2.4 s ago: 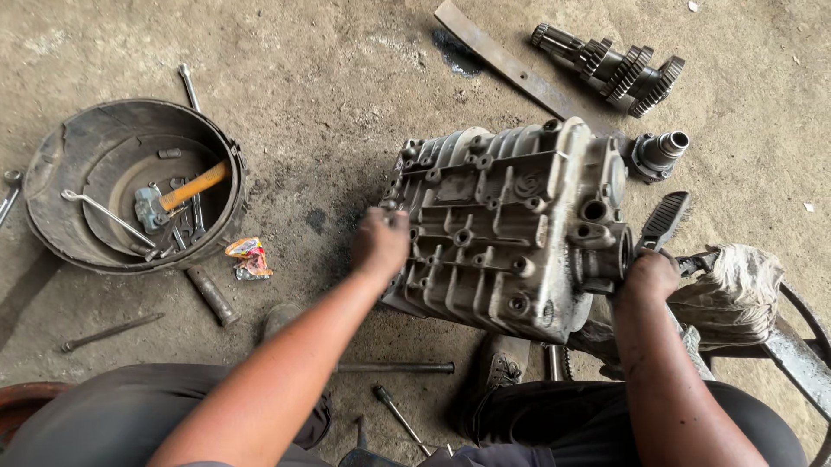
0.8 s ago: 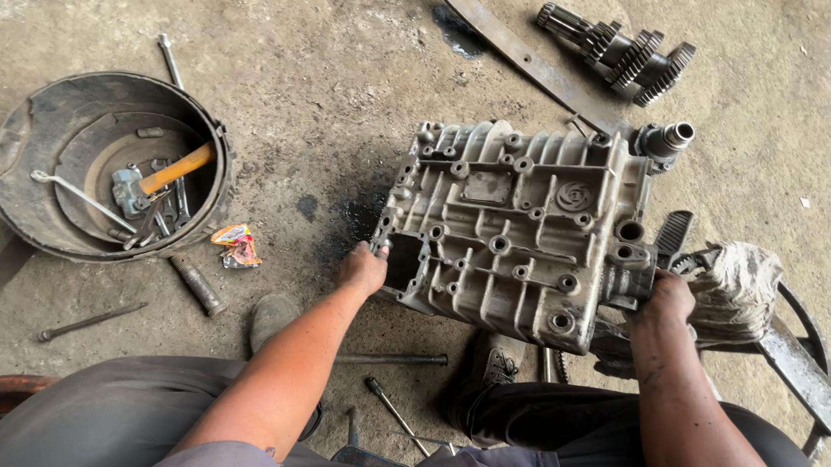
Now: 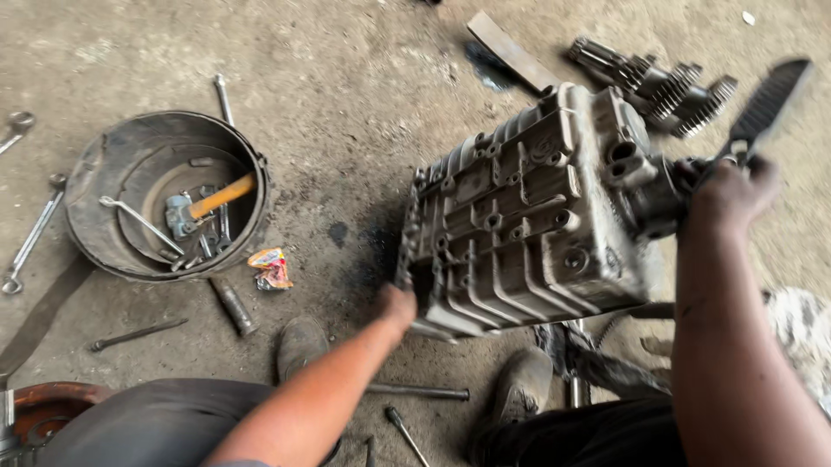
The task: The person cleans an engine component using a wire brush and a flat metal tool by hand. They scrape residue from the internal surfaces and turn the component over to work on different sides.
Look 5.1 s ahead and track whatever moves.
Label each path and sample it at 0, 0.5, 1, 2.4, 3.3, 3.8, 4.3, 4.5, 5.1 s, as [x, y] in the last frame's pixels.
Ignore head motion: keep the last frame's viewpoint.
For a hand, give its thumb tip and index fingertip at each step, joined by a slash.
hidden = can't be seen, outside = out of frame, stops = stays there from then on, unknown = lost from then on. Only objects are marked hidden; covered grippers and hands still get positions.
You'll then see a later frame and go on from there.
ribbed aluminium gearbox housing: [526, 214] [559, 189] [505, 186] [487, 172] [443, 173] [365, 177] [411, 200] stops
wire brush: [763, 114] [611, 65] [451, 14] [670, 125] [580, 77] [293, 56] [356, 103] [365, 97] [669, 105]
left hand: [409, 282]/[402, 294] [496, 327]/[489, 332] [440, 314]/[420, 312] [383, 136]/[361, 139] [259, 204]/[269, 203] [312, 298]/[322, 292] [369, 338]/[375, 336] [310, 324]/[307, 320] [378, 219]/[351, 185]
right hand: [720, 165]/[749, 149] [675, 42]/[675, 49] [488, 27]/[481, 23] [607, 202]/[618, 196] [520, 146]/[546, 118] [358, 122]/[343, 84] [426, 171]/[425, 137] [434, 170]/[422, 134] [531, 205]/[538, 182]

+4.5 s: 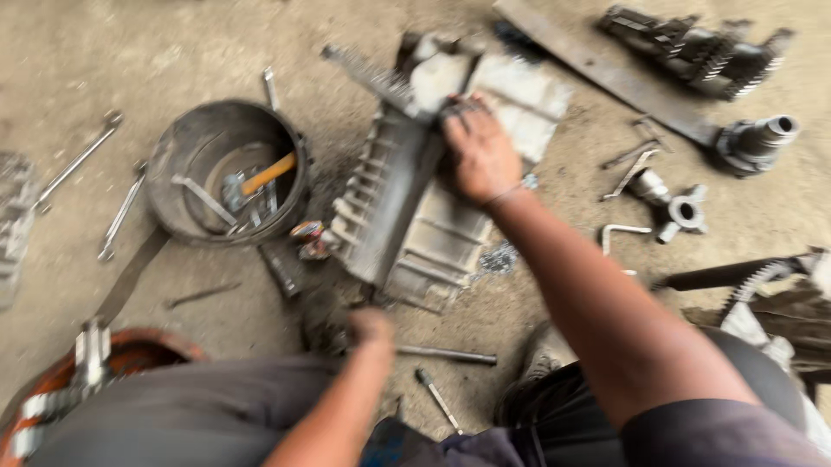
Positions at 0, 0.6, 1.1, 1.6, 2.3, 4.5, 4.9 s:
ribbed aluminium gearbox housing: [441, 175] [438, 174] [440, 164] [443, 166] [426, 164] stops
wire brush: [380, 86] [643, 72] [569, 242] [558, 231] stops
dark greasy rag: [673, 345] [673, 345] [673, 345] [673, 345] [673, 345] [673, 345] [609, 298]
offset ring spanner: [630, 175] [630, 175] [630, 175] [630, 175] [645, 164] hidden hidden
small L-shaped wrench: [612, 280] [612, 280] [612, 280] [612, 280] hidden [608, 310] hidden
left hand: [361, 287]/[358, 284] [412, 192]/[387, 162] [414, 196]/[398, 172] [418, 191]/[401, 170] [410, 198]/[383, 178] [376, 192]/[355, 189] [369, 185]/[353, 179]
right hand: [460, 143]/[447, 110] [562, 172]/[569, 149] [547, 265]/[561, 269] [586, 296]/[599, 300] [612, 196]/[616, 192] [604, 330]/[604, 307] [593, 305]/[597, 304]

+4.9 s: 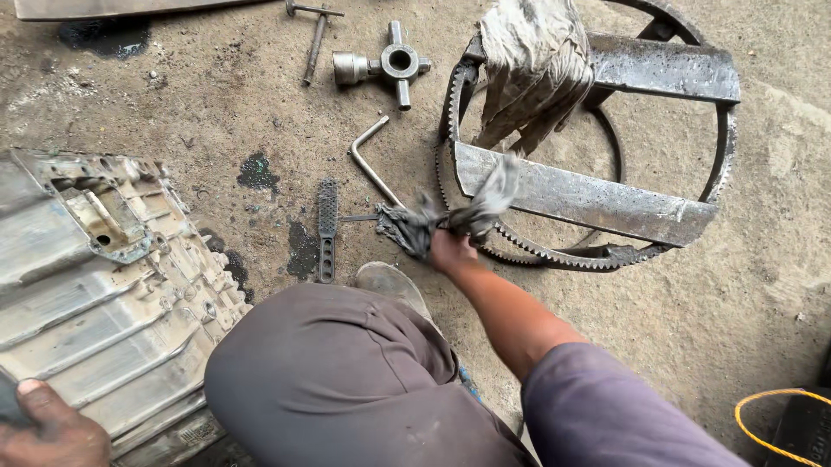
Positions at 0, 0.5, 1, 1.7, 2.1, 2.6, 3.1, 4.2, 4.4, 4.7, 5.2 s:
ribbed aluminium gearbox housing: [110, 298] [98, 287] [49, 331] [70, 327] [79, 336] [53, 362] [55, 346] [39, 314] [37, 302] [46, 300] [57, 308]
thin flat metal scraper: [357, 218] [357, 218] [357, 218] [357, 218] [323, 256] [306, 346] [294, 462] hidden hidden hidden outside
dark greasy rag: [444, 221] [568, 254] [481, 177] stops
thin socket-ended rod: [369, 423] [369, 423] [369, 423] [369, 423] [369, 423] [369, 423] [343, 413] hidden hidden [376, 386] [350, 379]
left hand: [37, 401]/[22, 403] [24, 377]/[10, 389] [47, 371]/outside [56, 368]/outside [47, 366]/outside [34, 364]/outside [52, 383]/outside [74, 376]/outside [79, 369]/outside [79, 360]/outside [90, 339]/outside
right hand: [431, 244]/[435, 238] [596, 245]/[624, 226] [469, 259]/[460, 243] [364, 224]/[367, 216] [375, 246]/[384, 238] [366, 282]/[370, 277] [361, 436]/[368, 425] [320, 416]/[317, 397] [334, 411]/[337, 395] [344, 404]/[351, 391] [317, 442]/[306, 430]

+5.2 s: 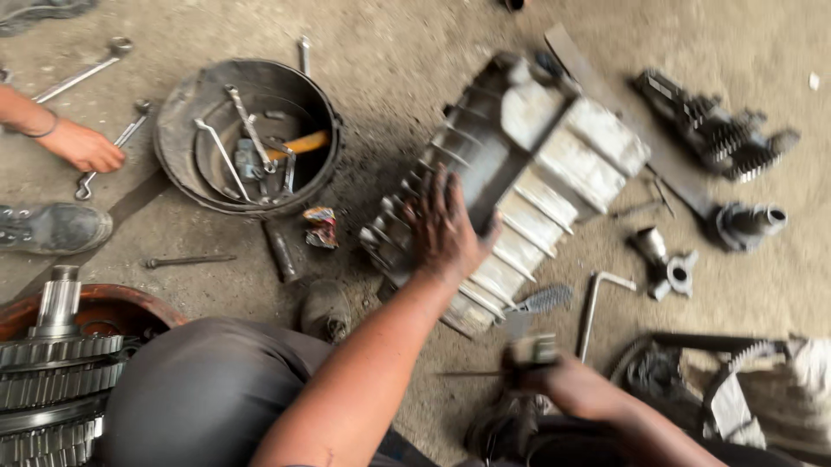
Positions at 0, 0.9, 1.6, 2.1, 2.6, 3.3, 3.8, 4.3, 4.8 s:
ribbed aluminium gearbox housing: [506, 188] [530, 163] [521, 146] [527, 152] [536, 129] [519, 141] [517, 139] [523, 136] [532, 135]
thin flat metal scraper: [467, 374] outside outside [332, 26] [488, 105] [649, 187] [597, 231] [543, 233] [530, 239]
long steel bolt: hidden [342, 67] [301, 91] [286, 93] stops
thin socket-ended rod: [544, 370] [361, 84] [317, 79] [288, 106] stops
left hand: [497, 213]/[449, 170] [525, 193]/[480, 138] [522, 187]/[486, 139] [531, 171]/[494, 129] [524, 153]/[490, 108] [507, 147]/[472, 113] [503, 146]/[472, 109] [512, 143]/[478, 108] [513, 144]/[475, 107]
right hand: [523, 383]/[513, 369] outside/[332, 6] [304, 29]/[300, 41] outside [728, 120]/[719, 122] [645, 178]/[643, 180] [616, 239]/[606, 240] [569, 246]/[547, 234] [551, 248]/[536, 258]

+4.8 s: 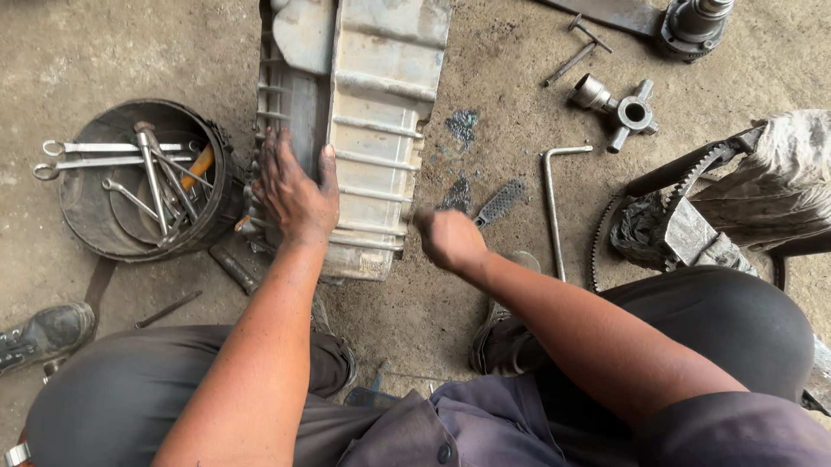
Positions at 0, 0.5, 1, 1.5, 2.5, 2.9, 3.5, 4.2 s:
thin flat metal scraper: [412, 215] [416, 207] [410, 214] [413, 208] [417, 210] [407, 224] [416, 184] [412, 185]
right hand: [431, 217]/[427, 230] [436, 205]/[428, 213] [422, 209]/[425, 221] [422, 213]/[422, 219] [426, 206]/[439, 236] [438, 219]/[418, 220] [434, 185]/[434, 199] [428, 190]/[426, 200]

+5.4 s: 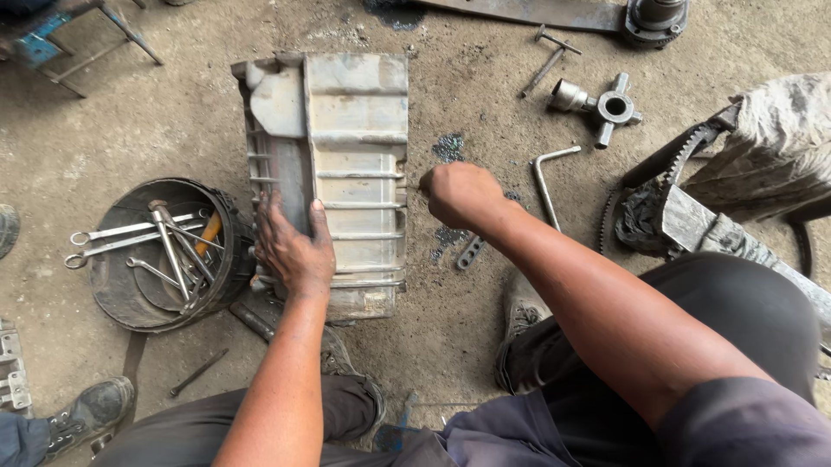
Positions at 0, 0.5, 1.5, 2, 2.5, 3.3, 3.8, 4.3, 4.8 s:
ribbed aluminium gearbox housing: [325, 184] [325, 178] [298, 190] [305, 185] [299, 179] stops
thin flat metal scraper: [421, 191] [407, 188] [380, 204] [379, 202] [371, 183] [370, 207] [385, 194] [384, 212] [383, 231]
left hand: [317, 204]/[275, 195] [308, 201]/[272, 193] [250, 204]/[231, 197] [253, 199]/[229, 195] [246, 196]/[225, 190] [235, 197]/[216, 194] stops
right hand: [435, 186]/[436, 202] [415, 191]/[415, 196] [398, 209]/[393, 208] [389, 196]/[395, 205] [388, 179]/[398, 197] [379, 204]/[392, 204] [401, 196]/[409, 200] [391, 212]/[401, 225] [394, 224]/[393, 228]

